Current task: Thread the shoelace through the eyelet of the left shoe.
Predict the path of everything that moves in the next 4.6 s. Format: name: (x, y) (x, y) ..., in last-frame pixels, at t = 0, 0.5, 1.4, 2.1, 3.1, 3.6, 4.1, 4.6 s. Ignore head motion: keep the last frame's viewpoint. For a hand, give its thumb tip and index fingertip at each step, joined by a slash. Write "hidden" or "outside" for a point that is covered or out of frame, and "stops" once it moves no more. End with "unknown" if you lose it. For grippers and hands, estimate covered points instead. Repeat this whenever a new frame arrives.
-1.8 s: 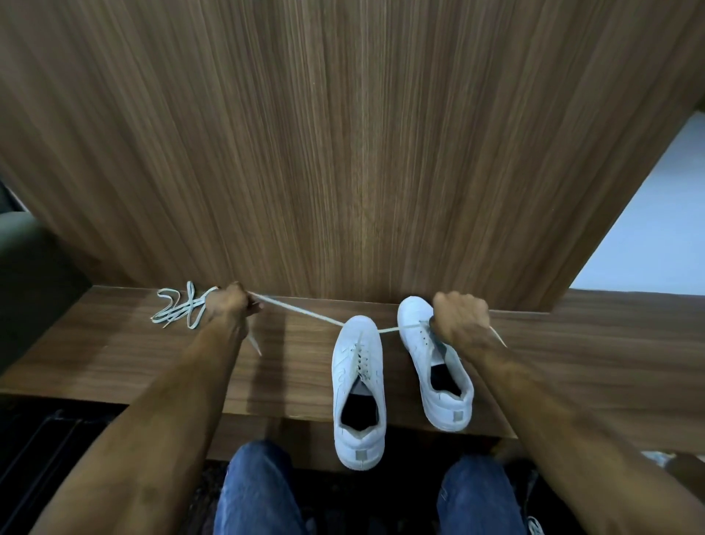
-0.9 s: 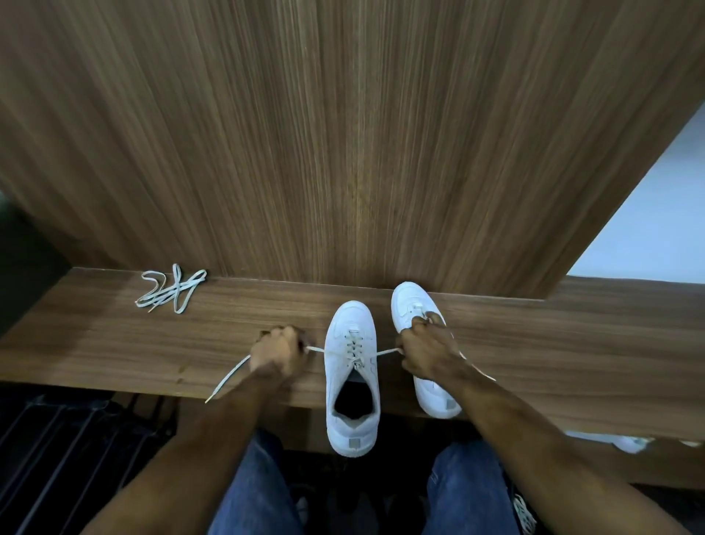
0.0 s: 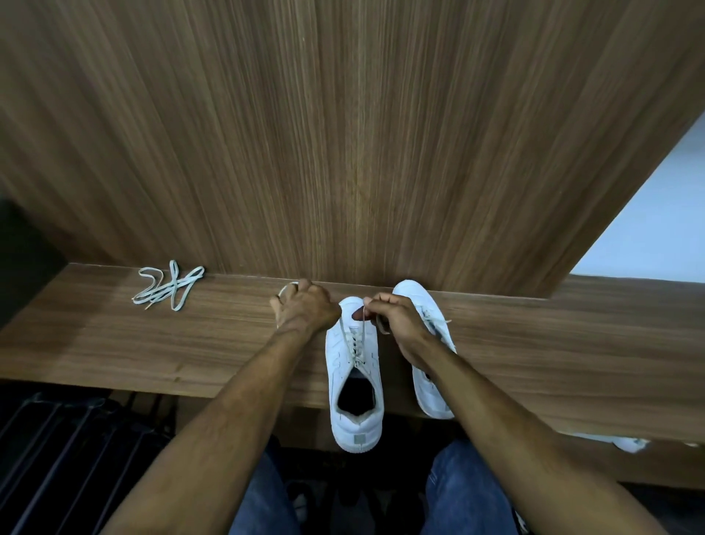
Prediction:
white shoelace: (355, 336) (354, 340) (369, 324) (367, 343) (355, 354) (356, 353) stops
left hand: (330, 301)/(326, 305) (333, 308)/(344, 312) (378, 343)/(387, 344) (356, 334)/(371, 341) (353, 361)/(350, 363) (354, 357)/(359, 351) (354, 349)/(354, 340) (367, 353)/(347, 360)
right hand: (365, 302)/(368, 315) (374, 300)/(371, 307) (369, 290)/(358, 287) (409, 344)/(382, 332) (360, 353)/(360, 363) (365, 355)/(357, 355) (370, 365)/(359, 358) (369, 361)/(359, 361)

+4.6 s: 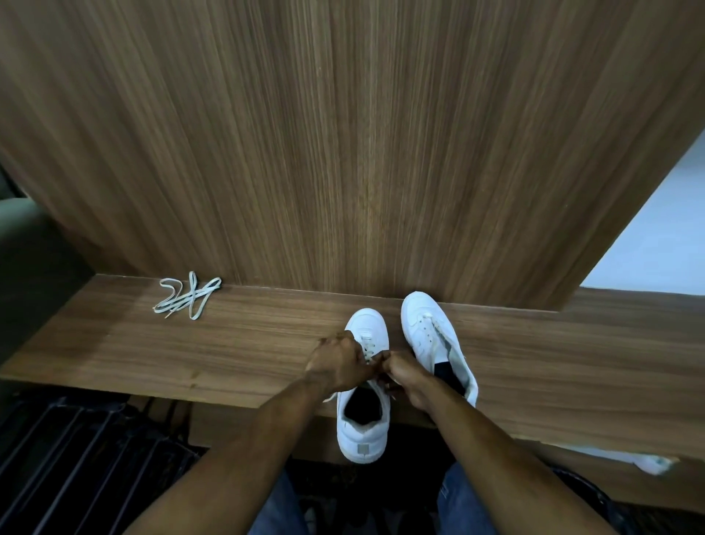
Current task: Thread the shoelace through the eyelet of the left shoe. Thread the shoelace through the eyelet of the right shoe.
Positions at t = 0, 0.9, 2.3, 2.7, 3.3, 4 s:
white sneaker: (363, 390) (363, 390) (256, 314) (248, 301) (249, 303) (331, 313)
white sneaker: (437, 349) (437, 349) (437, 349) (437, 349) (437, 349) (412, 367)
white shoelace: (187, 296) (187, 296) (187, 296) (190, 293) (261, 292) (374, 299)
white shoelace: (370, 360) (367, 365) (277, 326) stops
left hand: (377, 362)/(358, 368) (345, 363)/(337, 366) (213, 304)/(208, 300) (209, 312)/(203, 307) (248, 307)/(253, 302) (355, 305)/(366, 297)
right hand: (380, 369)/(370, 369) (404, 366)/(400, 360) (291, 344)/(286, 312) (296, 342)/(286, 314) (300, 344)/(308, 312) (387, 379)/(409, 341)

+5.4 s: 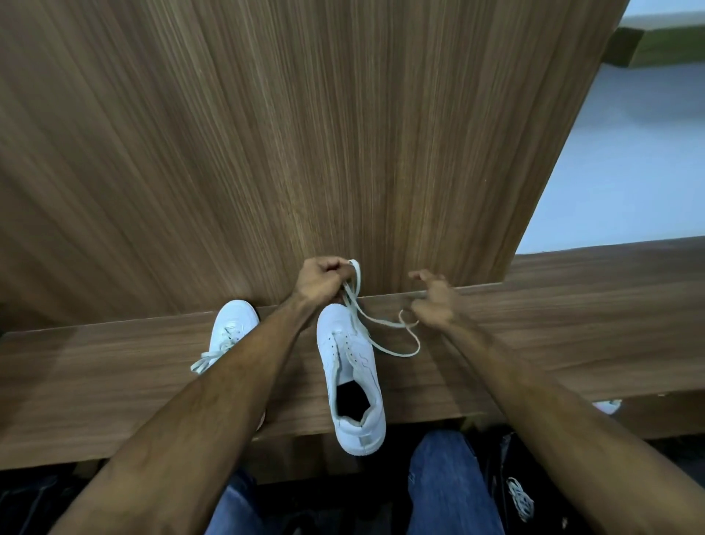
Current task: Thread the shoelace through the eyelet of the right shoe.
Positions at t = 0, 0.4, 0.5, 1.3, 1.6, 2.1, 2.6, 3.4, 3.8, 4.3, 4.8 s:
white sneaker: (351, 377) (351, 377) (351, 377) (351, 377) (351, 377) (351, 377) (351, 377) (337, 403) stops
white shoelace: (369, 314) (383, 291) (390, 267) (364, 305) (395, 302) (427, 319) (427, 319) (417, 331) (422, 326) stops
left hand: (349, 269)/(357, 272) (352, 284)/(351, 289) (341, 290)/(343, 293) (334, 255)/(336, 246) (280, 277)/(269, 269) (331, 299)/(337, 295) (336, 324)/(339, 320) (315, 386)/(330, 380) (340, 371)/(343, 366) (337, 365)/(343, 362) (336, 354)/(336, 354)
right hand: (410, 307)/(406, 279) (411, 263)/(408, 263) (438, 257)/(435, 256) (359, 307)/(364, 317) (434, 300)/(441, 297) (336, 336)/(335, 330) (345, 332)/(341, 324) (367, 366)/(359, 370) (360, 354)/(354, 359) (353, 353)/(348, 355) (350, 357)/(346, 357)

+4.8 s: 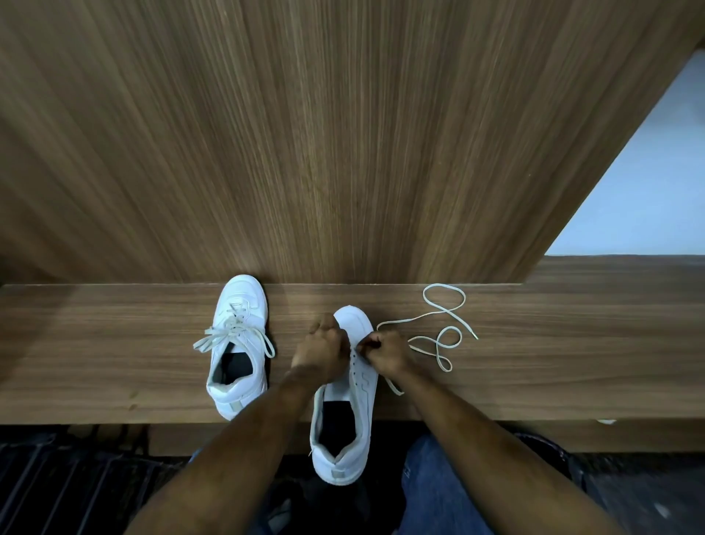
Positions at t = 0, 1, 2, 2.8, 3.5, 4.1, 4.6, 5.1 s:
left hand: (345, 345)/(344, 344) (321, 357)/(331, 355) (319, 355)/(331, 352) (318, 357)/(332, 349) (329, 352)/(336, 348) (330, 343)/(330, 351) (279, 294)/(293, 302) (319, 344)/(335, 335)
right hand: (358, 349)/(355, 348) (343, 345)/(349, 346) (344, 346)/(347, 350) (346, 346)/(348, 349) (344, 346)/(342, 350) (342, 348)/(341, 355) (341, 356)/(345, 349) (337, 369)/(342, 348)

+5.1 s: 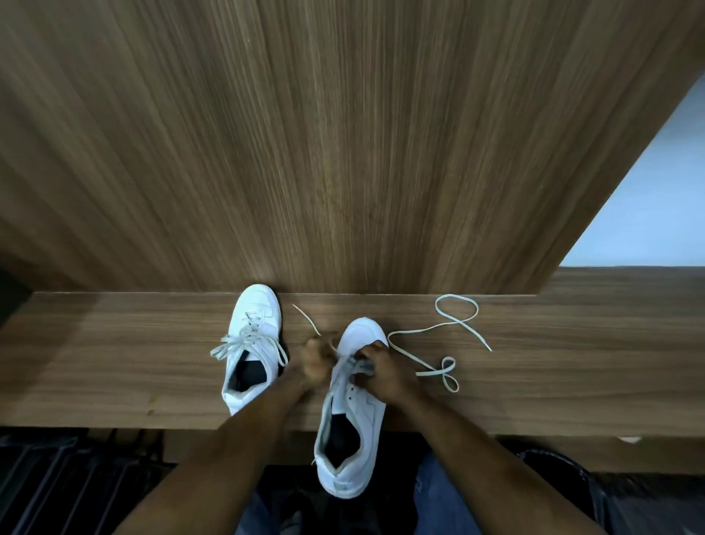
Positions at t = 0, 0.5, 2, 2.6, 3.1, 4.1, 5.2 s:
white shoelace: (438, 334) (401, 329) (333, 337) (351, 276) (352, 276) (384, 302) (353, 344)
left hand: (331, 353)/(347, 345) (305, 276)/(315, 274) (314, 284)/(311, 295) (344, 194)/(353, 202) (334, 180)/(341, 191) (315, 329)/(312, 346) (353, 375)/(343, 374)
right hand: (350, 378)/(355, 358) (351, 380)/(355, 359) (364, 371)/(390, 356) (359, 216)/(349, 217) (365, 199)/(354, 197) (454, 263)/(447, 254) (365, 360)/(369, 378)

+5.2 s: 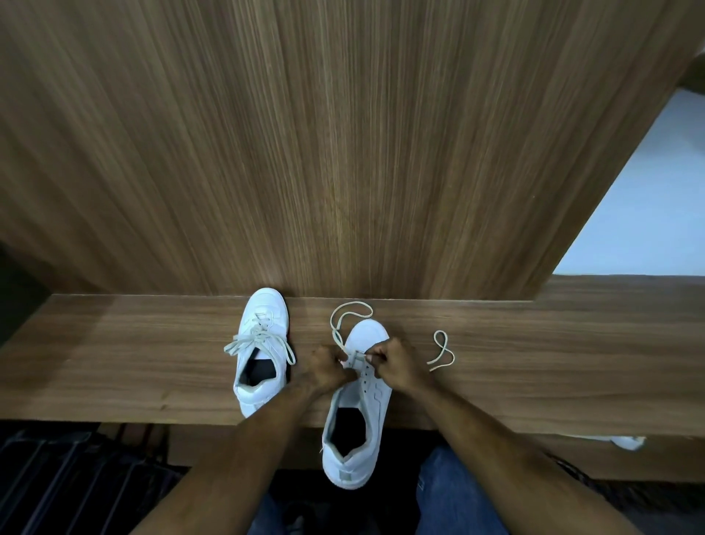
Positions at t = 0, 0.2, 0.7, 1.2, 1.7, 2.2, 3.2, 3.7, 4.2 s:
white shoelace: (358, 342) (357, 343) (351, 338) (348, 331) (332, 337) (344, 325) (334, 328) (336, 319) (334, 319)
left hand: (358, 372)/(349, 371) (344, 370)/(342, 380) (344, 366)/(349, 370) (336, 347)/(339, 360) (295, 315)/(300, 317) (334, 327)/(335, 327) (313, 300)/(309, 310) (355, 344)/(336, 352) (354, 252)/(349, 263)
right hand: (370, 358)/(374, 374) (368, 363)/(362, 368) (353, 360)/(349, 358) (355, 366)/(353, 362) (354, 369)/(370, 375) (351, 377)/(369, 385) (353, 377)/(371, 389) (354, 377)/(372, 389) (359, 342)/(369, 331)

